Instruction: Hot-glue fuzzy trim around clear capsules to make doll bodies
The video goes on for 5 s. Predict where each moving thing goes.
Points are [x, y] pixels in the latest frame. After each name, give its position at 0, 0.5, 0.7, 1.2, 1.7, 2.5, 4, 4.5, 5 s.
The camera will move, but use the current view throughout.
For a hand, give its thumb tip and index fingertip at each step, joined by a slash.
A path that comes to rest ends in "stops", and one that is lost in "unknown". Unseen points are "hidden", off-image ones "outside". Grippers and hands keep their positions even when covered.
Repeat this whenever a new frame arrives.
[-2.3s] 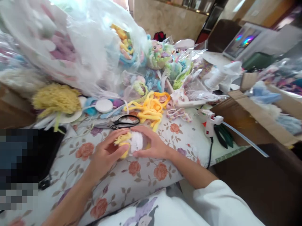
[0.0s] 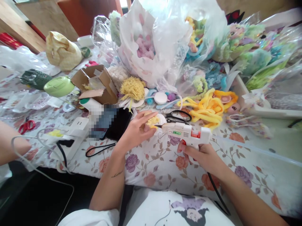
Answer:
right hand: [179, 144]/[182, 150] [178, 145]/[181, 150] [179, 146]/[182, 150] [180, 149]/[183, 152] [178, 144]/[183, 150] [180, 147]/[184, 152] [181, 147]/[183, 153] [181, 149]/[187, 156] [180, 147]/[181, 151]

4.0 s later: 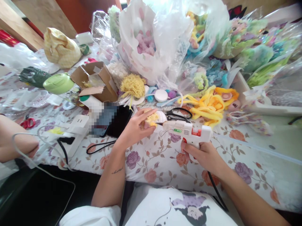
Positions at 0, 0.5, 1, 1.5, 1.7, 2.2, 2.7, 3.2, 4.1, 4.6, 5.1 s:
white hot glue gun with red trigger: [188, 132] [188, 133] [186, 131] [185, 131] [185, 132] [185, 131] [185, 133] [185, 135] [228, 132] outside outside
left hand: [155, 127]/[158, 110] [155, 126]/[158, 110] [154, 126]/[158, 110] [154, 126]/[158, 110] [154, 127]/[158, 110] [154, 127]/[158, 110] [153, 129]/[159, 111] [152, 129]/[159, 113] [155, 125]/[157, 109] [157, 121]/[154, 106] [158, 124]/[152, 107]
right hand: [181, 144]/[184, 149] [182, 146]/[188, 152] [180, 143]/[181, 147] [179, 143]/[183, 148] [180, 145]/[185, 151] [180, 142]/[182, 146] [181, 144]/[184, 151] [181, 147]/[187, 158] [205, 140]/[199, 143] outside outside

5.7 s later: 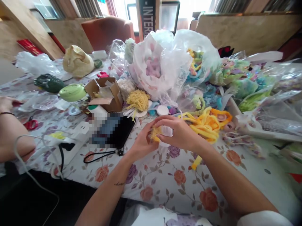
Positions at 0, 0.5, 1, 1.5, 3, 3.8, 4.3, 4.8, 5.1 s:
clear capsule doll with yellow fuzzy hair and trim: [161, 134] [161, 136] [163, 139] [164, 141] [161, 142] [161, 142] [162, 142] [164, 143] [166, 145]
left hand: [160, 141]/[158, 121] [159, 142]/[156, 119] [160, 136]/[156, 119] [160, 136]/[158, 121] [159, 136]/[159, 126] [154, 134]/[158, 127] [161, 136]/[160, 127] [163, 138]/[162, 128] [160, 132]/[165, 130]
right hand: [160, 134]/[154, 129] [158, 130]/[158, 134] [157, 127]/[159, 130] [161, 129]/[161, 131] [161, 133]/[161, 136] [162, 133]/[163, 136] [163, 133]/[162, 136] [167, 135]/[167, 137] [170, 138]/[171, 139]

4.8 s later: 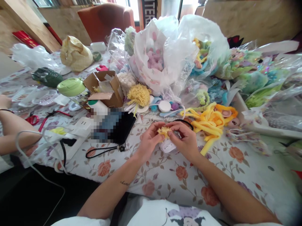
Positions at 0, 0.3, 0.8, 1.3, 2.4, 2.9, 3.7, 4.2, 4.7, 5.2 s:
clear capsule doll with yellow fuzzy hair and trim: [167, 140] [169, 142] [174, 140] [175, 140] [173, 137] [173, 140] [175, 141] stops
left hand: [166, 134]/[165, 124] [163, 128]/[168, 126] [167, 131]/[172, 129] [169, 123]/[172, 125] [170, 130]/[172, 128] [168, 129]/[169, 127] [170, 133]/[170, 135] stops
right hand: [170, 131]/[170, 133] [173, 134]/[174, 135] [181, 132]/[180, 134] [182, 133]/[182, 134] [173, 143]/[183, 123] [167, 151]/[180, 129] [169, 154]/[180, 131] [170, 154]/[180, 131] stops

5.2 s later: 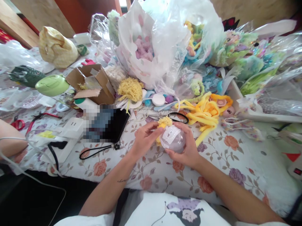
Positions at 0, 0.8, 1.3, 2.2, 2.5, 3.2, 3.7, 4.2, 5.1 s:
clear capsule doll with yellow fuzzy hair and trim: [171, 136] [172, 136] [174, 134] [171, 139] [171, 138] [174, 133] [175, 131] [174, 142] [176, 134]
left hand: [163, 128]/[163, 127] [164, 129]/[169, 127] [159, 130]/[168, 134] [164, 131]/[164, 136] [164, 130]/[167, 131] [165, 131]/[169, 127] [167, 137]/[164, 117] [146, 124]/[148, 116] [157, 135]/[159, 116]
right hand: [167, 149]/[176, 125] [167, 150]/[177, 125] [169, 146]/[179, 123] [166, 155]/[175, 130] [166, 153]/[176, 127] [170, 145]/[179, 123] [172, 144]/[181, 122] [170, 156]/[182, 130] [177, 145]/[182, 122]

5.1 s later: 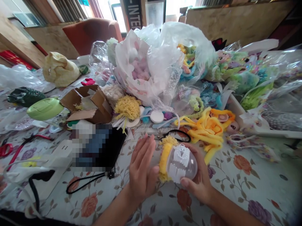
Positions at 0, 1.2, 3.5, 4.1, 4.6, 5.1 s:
clear capsule doll with yellow fuzzy hair and trim: [178, 162] [178, 164] [195, 206] [182, 174] [174, 167] [167, 157]
left hand: [156, 165]/[157, 143] [161, 162]/[168, 146] [193, 223]/[186, 170] [193, 200]/[191, 174] [184, 181]/[186, 165] [178, 173]/[178, 164]
right hand: [181, 179]/[183, 146] [182, 168]/[182, 146] outside/[220, 176] [207, 184]/[208, 160] [180, 207]/[172, 189] [189, 198]/[183, 192]

